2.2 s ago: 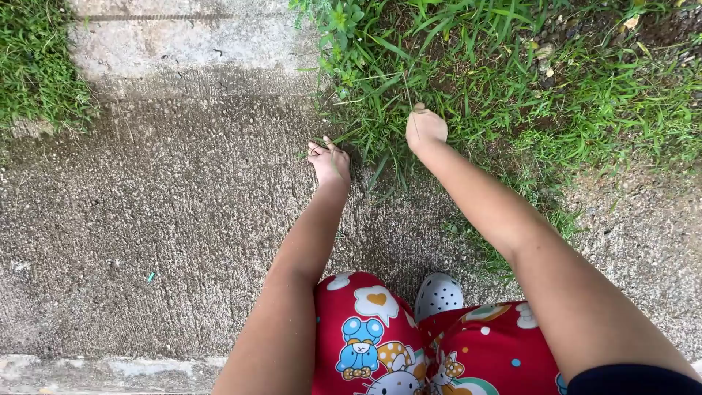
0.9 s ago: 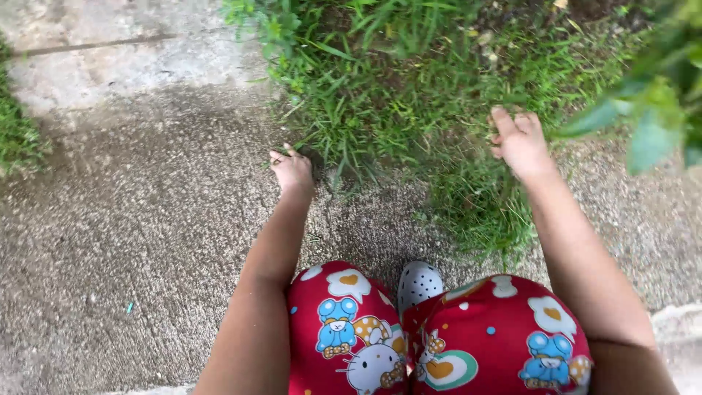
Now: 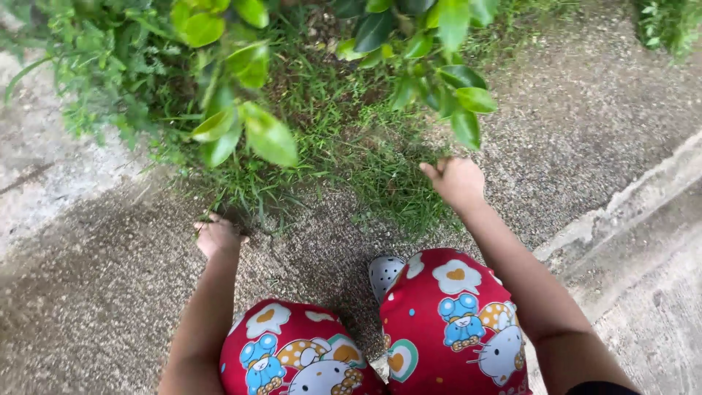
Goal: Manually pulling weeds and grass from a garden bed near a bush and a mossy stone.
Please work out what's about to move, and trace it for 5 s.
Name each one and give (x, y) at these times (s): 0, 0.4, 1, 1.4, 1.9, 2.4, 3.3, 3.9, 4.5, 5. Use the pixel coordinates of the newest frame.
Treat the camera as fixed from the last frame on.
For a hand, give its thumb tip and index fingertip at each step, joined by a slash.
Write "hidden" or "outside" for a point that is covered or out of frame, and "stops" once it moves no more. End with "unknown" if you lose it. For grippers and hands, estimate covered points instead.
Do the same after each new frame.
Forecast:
bunch of long grass and weeds: hidden hidden (149, 102) (219, 100) (234, 115) (236, 138) (237, 168) (233, 158) (225, 153) (235, 169)
left hand: (244, 244)/(211, 224) (247, 236)/(207, 216) (259, 247)/(206, 216) (223, 230)/(200, 215) (223, 230)/(204, 215) (222, 234)/(202, 216) stops
right hand: (422, 167)/(439, 184) (296, 177)/(294, 174) (159, 150)/(149, 141) (195, 122)/(199, 117) (198, 147)/(209, 133) (229, 159)/(237, 159) (248, 190)/(227, 182) (233, 168)/(234, 159) (228, 156)/(233, 155) (222, 202)/(244, 166)

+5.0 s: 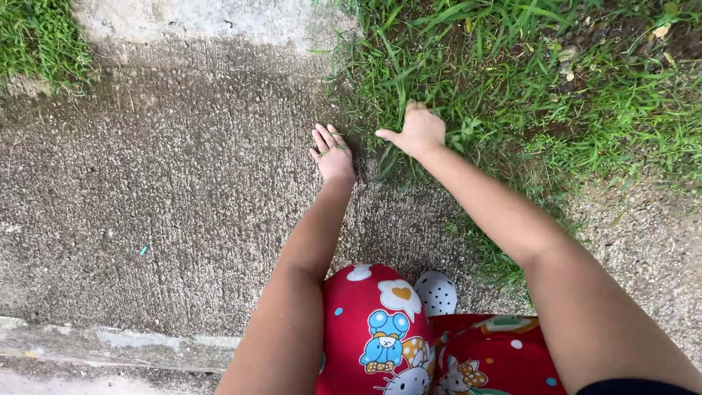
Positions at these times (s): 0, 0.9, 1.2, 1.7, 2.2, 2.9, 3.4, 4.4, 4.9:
bunch of long grass and weeds: (410, 110) (395, 111) (386, 114) (437, 117) (442, 124) (440, 125) (595, 233) hidden hidden
left hand: (339, 154)/(331, 126) (338, 154)/(332, 128) (339, 153)/(331, 128) (341, 152)/(332, 128) (339, 150)/(332, 125) (342, 157)/(332, 127) (358, 188)/(335, 127) (555, 276)/(527, 271) unknown
right hand: (374, 130)/(410, 111) (395, 124)/(403, 123) (388, 131)/(395, 136) (403, 141)/(433, 119) (444, 137)/(446, 129) (455, 146)/(451, 132) (571, 243)/(580, 244) outside/(693, 263) unknown

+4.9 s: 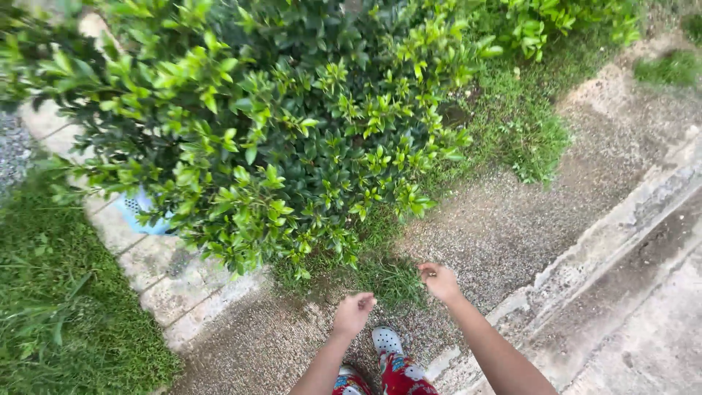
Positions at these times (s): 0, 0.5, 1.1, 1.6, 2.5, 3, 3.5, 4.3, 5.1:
bunch of feathery weeds with roots: hidden hidden hidden hidden hidden hidden (248, 246) (259, 234) (287, 238)
left hand: (374, 302)/(374, 295) (359, 328)/(362, 320) (343, 368)/(344, 363) (302, 382)/(302, 368) (260, 359)/(265, 353) (290, 313)/(295, 313) (279, 297)/(281, 298) (300, 297)/(301, 294) (297, 315)/(276, 307)
right hand: (430, 281)/(416, 270) (437, 280)/(427, 269) (401, 303)/(395, 293) (346, 328)/(340, 318) (297, 334)/(292, 323) (300, 325)/(298, 320) (292, 289)/(287, 287) (268, 250)/(262, 246) (282, 248)/(284, 249)

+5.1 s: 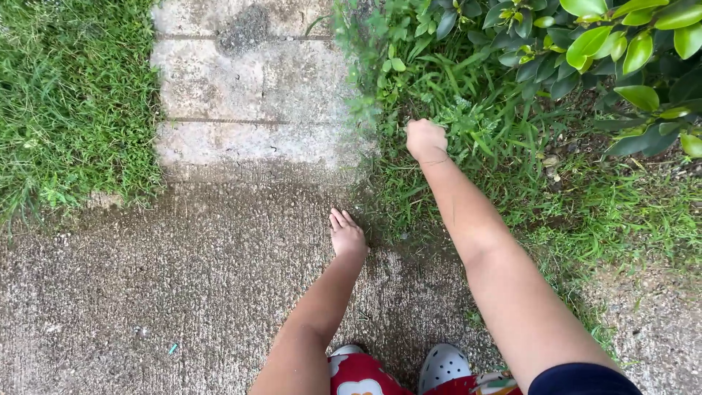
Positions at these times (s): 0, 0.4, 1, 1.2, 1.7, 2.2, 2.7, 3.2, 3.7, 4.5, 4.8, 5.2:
bunch of feathery weeds with roots: (455, 121) (453, 135) (424, 125) (431, 105) (452, 107) (454, 121) (449, 158) (479, 125) (478, 124) (451, 146) (460, 199) (610, 298)
left hand: (367, 252)/(342, 215) (368, 256)/(341, 217) (353, 226)/(340, 214) (350, 224)/(338, 213) (348, 224)/(337, 213) (349, 224)/(336, 212) (351, 225)/(337, 212) (348, 224)/(337, 212) (348, 225)/(337, 212) (360, 242)/(339, 213) (362, 246)/(338, 211) (372, 250)/(345, 211)
right hand: (415, 134)/(414, 137) (404, 139)/(405, 144) (391, 147)/(392, 148) (404, 119)/(394, 113) (442, 113)/(447, 112) (443, 128)/(444, 136) (414, 164)/(417, 159) (458, 119)/(465, 116) (468, 128)/(469, 129) (451, 163)/(455, 164) (470, 219)/(469, 216) (602, 294)/(605, 310)

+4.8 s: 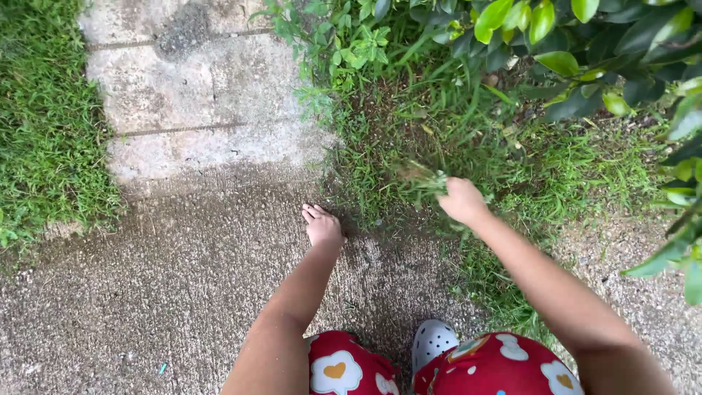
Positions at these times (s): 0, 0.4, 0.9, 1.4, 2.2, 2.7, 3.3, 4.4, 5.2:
bunch of feathery weeds with roots: (432, 184) (582, 259) (557, 297) (534, 312) stops
bunch of grass and leafy weeds: hidden hidden hidden hidden hidden hidden (459, 98) (442, 106) (409, 123)
left hand: (343, 242)/(315, 211) (354, 245)/(321, 210) (345, 249)/(316, 221) (356, 251)/(323, 218) (337, 224)/(317, 210) (334, 219)/(318, 205) (330, 219)/(318, 205) (331, 216)/(316, 206) (334, 224)/(319, 204)
right hand: (444, 202)/(444, 199) (578, 257)/(583, 272) (530, 299)/(584, 304) (588, 313)/(592, 307) (490, 204)/(482, 197) (425, 94)/(422, 79) (442, 113)/(456, 100) (437, 110)/(446, 113) (405, 138)/(421, 138)

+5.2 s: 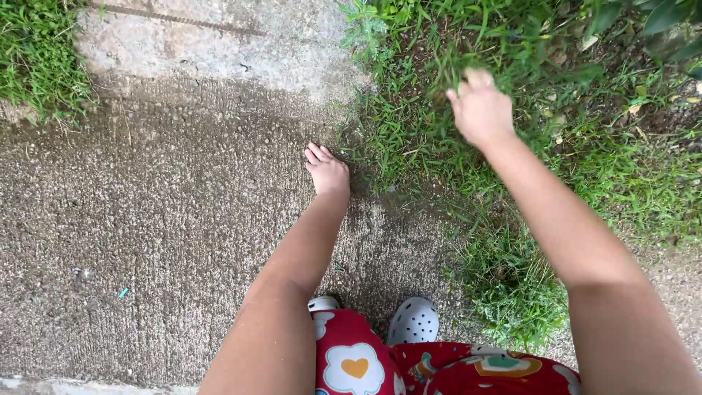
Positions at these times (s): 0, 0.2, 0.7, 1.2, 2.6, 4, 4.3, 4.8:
bunch of grass and leafy weeds: (456, 75) (502, 44) (498, 49) (399, 161) (399, 108) (458, 121) (475, 140) (468, 136)
left hand: (335, 173)/(324, 147) (336, 174)/(322, 147) (332, 178)/(325, 149) (335, 165)/(322, 152) (337, 161)/(322, 151) stops
right hand: (447, 91)/(463, 96) (482, 57)/(505, 41) (491, 59)/(499, 64) (407, 175)/(410, 172) (415, 128)/(405, 120) (463, 145)/(471, 140) (431, 155)/(470, 140) (463, 160)/(476, 174)

